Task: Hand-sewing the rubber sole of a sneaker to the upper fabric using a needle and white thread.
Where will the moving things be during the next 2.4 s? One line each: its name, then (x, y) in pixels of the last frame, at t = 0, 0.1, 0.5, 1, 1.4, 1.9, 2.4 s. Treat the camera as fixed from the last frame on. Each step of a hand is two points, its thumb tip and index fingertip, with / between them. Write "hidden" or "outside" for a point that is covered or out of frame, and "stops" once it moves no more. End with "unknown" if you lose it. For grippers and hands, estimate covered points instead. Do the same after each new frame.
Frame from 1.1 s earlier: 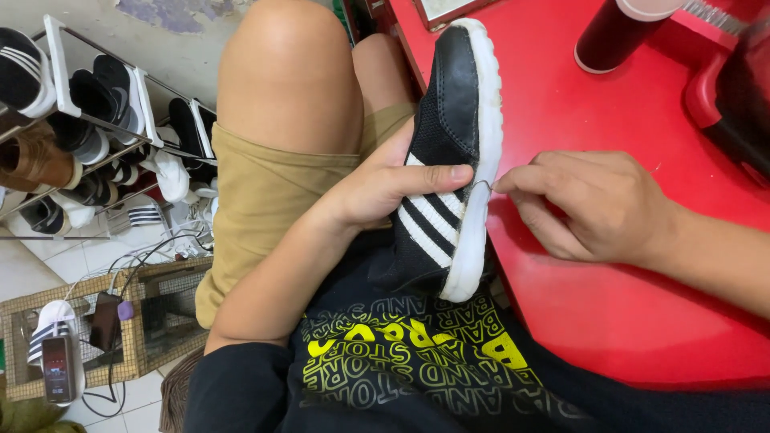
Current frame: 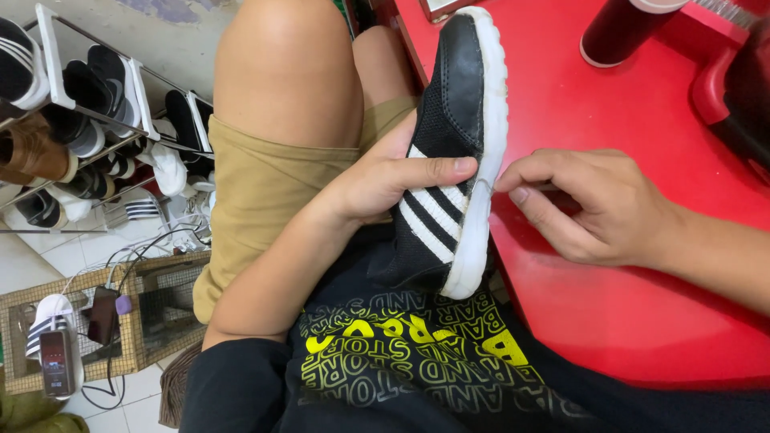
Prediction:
right hand: (519, 191)/(505, 185) (525, 174)/(515, 176) stops

